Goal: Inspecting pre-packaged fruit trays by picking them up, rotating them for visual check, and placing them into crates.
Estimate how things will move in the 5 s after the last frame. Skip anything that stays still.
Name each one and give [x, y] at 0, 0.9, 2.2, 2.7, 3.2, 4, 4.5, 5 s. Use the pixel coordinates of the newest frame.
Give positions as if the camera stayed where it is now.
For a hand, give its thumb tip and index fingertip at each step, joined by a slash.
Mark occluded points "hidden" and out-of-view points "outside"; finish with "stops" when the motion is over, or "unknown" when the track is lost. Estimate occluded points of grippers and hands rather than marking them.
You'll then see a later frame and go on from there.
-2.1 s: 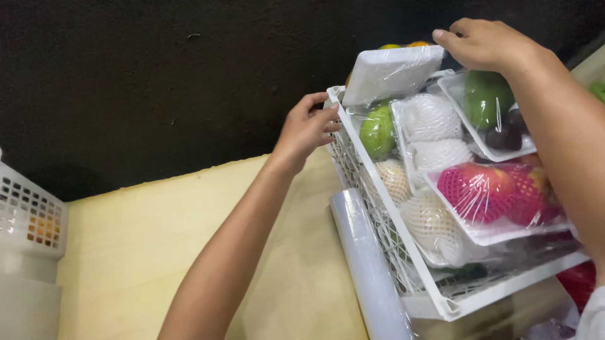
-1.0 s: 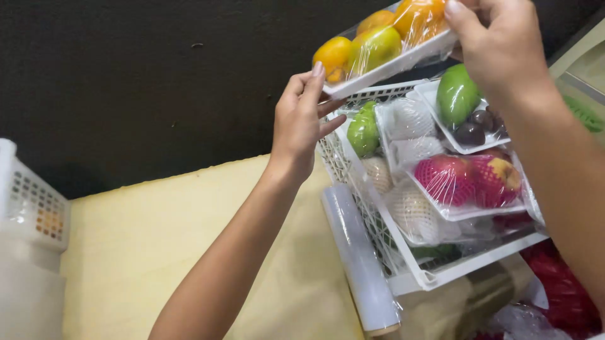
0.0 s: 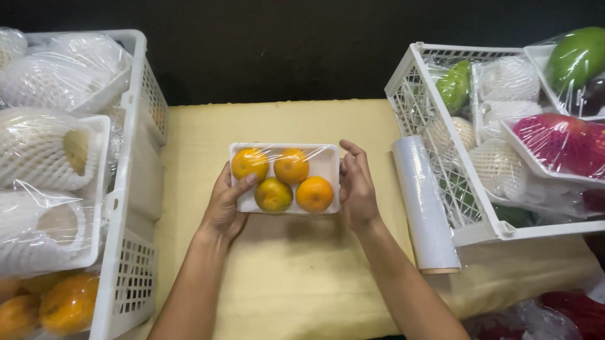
wrapped tray of four oranges: [285, 178] [288, 180] [281, 206] [284, 208] [294, 207] [262, 178] [272, 172] [280, 172]
left hand: [260, 175]/[251, 156] [272, 177]/[260, 163] [261, 184]/[282, 180] [263, 188]/[280, 182] [276, 190]/[289, 184] [240, 167]/[254, 156] [235, 168]/[252, 149] [234, 164]/[253, 148]
right hand: [353, 159]/[344, 146] [340, 161]/[310, 161] [328, 185]/[313, 171] [323, 178]/[321, 177] [317, 180]/[314, 180] [315, 183]/[302, 169] [321, 176]/[298, 174] [327, 169]/[303, 164]

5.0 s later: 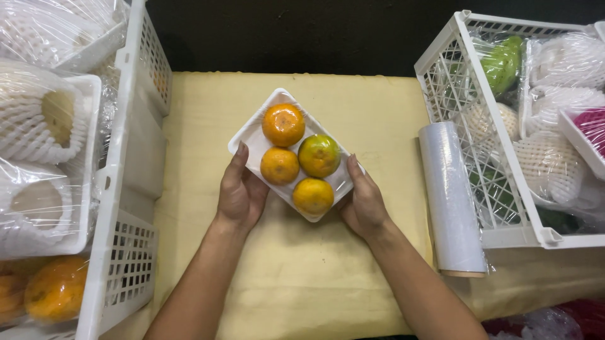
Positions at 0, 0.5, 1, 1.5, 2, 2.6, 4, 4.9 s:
wrapped tray of four oranges: [297, 156] [315, 158] [314, 174] [315, 178] [307, 161] [307, 247] [23, 253] [25, 272]
left hand: [246, 144]/[268, 125] [267, 150]/[280, 153] [264, 147]/[292, 154] [277, 158]/[285, 170] [262, 157]/[259, 156] [226, 332]/[225, 254] outside outside
right hand: [350, 155]/[322, 147] [369, 144]/[337, 149] [379, 145]/[347, 166] [381, 147]/[349, 165] [349, 169]/[351, 144] [356, 264]/[352, 186] outside [131, 319]/[123, 218]

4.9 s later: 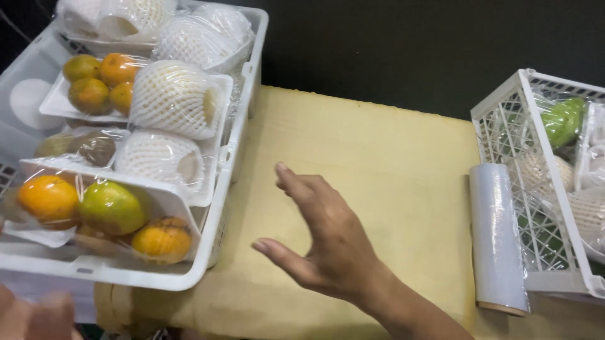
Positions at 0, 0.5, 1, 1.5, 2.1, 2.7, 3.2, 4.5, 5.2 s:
wrapped tray of two apples in pink nets: outside outside outside outside outside outside outside [526, 175] [391, 160]
left hand: [57, 292]/[6, 239] [347, 221]/[340, 191] [334, 206]/[330, 190] [332, 207]/[327, 195] [392, 264]/[387, 221] outside/[603, 175] outside [531, 168]/[494, 125] [378, 179]/[351, 159]
right hand: [258, 244]/[278, 169] [391, 220]/[404, 193] [395, 222]/[409, 200] [399, 222]/[406, 207] [577, 298]/[592, 266] outside outside [604, 210]/outside [456, 152]/[427, 133]

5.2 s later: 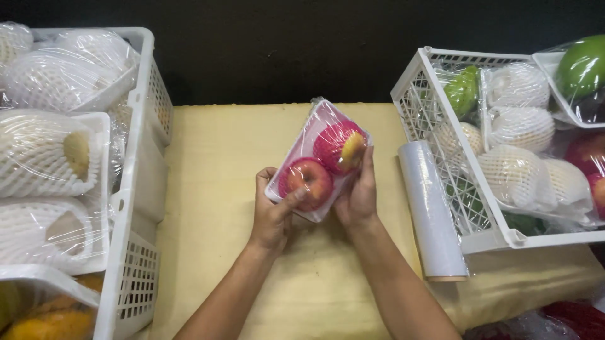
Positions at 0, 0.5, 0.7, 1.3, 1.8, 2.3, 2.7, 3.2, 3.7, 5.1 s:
wrapped tray of two apples in pink nets: [321, 161] [312, 198] [307, 207] [299, 213] [299, 218] [300, 216] [309, 199] [302, 207] [304, 208] [286, 191]
left hand: [304, 189]/[278, 172] [257, 160]/[272, 156] [258, 159]/[275, 157] [247, 161]/[254, 173] [264, 170]/[274, 174] [272, 174]/[267, 172] [275, 166]/[289, 158] [274, 169]/[297, 172] [266, 162]/[299, 172] [235, 159]/[272, 147]
right hand: [371, 145]/[343, 132] [343, 154]/[308, 160] [333, 161]/[300, 167] [334, 165]/[305, 176] [335, 172]/[306, 181] [328, 170]/[305, 179] [337, 163]/[315, 163] [327, 170]/[306, 170] [338, 166]/[312, 182] [312, 168]/[301, 187]

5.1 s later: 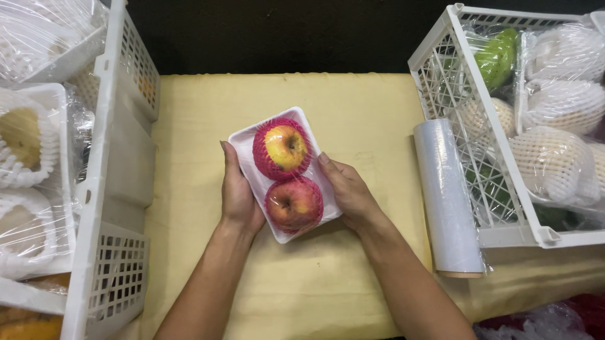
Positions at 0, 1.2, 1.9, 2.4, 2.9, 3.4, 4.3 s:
wrapped tray of two apples in pink nets: [285, 175] [301, 158] [332, 136] [322, 167] [278, 286] outside outside
left hand: [226, 139]/[270, 124] [267, 147]/[279, 141] [303, 170]/[296, 141] [285, 249]/[270, 184] outside/[214, 270] outside outside
right hand: [316, 151]/[302, 172] [337, 139]/[323, 160] [370, 140]/[350, 124] [379, 170]/[337, 144] [382, 292]/[348, 186] unknown

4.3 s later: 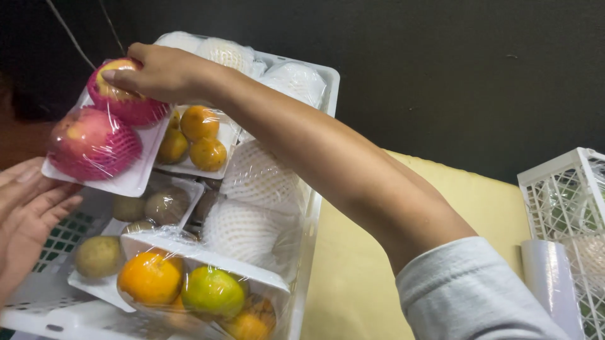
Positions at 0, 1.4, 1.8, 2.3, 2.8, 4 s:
wrapped tray of two apples in pink nets: [109, 127] [203, 139] hidden hidden hidden hidden
left hand: [36, 183]/[54, 163] outside/[383, 308] [381, 320]/[370, 282] [379, 318]/[370, 286] [378, 320]/[370, 289] outside
right hand: [106, 74]/[136, 81] [475, 325]/[475, 291] [463, 334]/[471, 309] [469, 336]/[480, 315] [473, 337]/[482, 318] outside

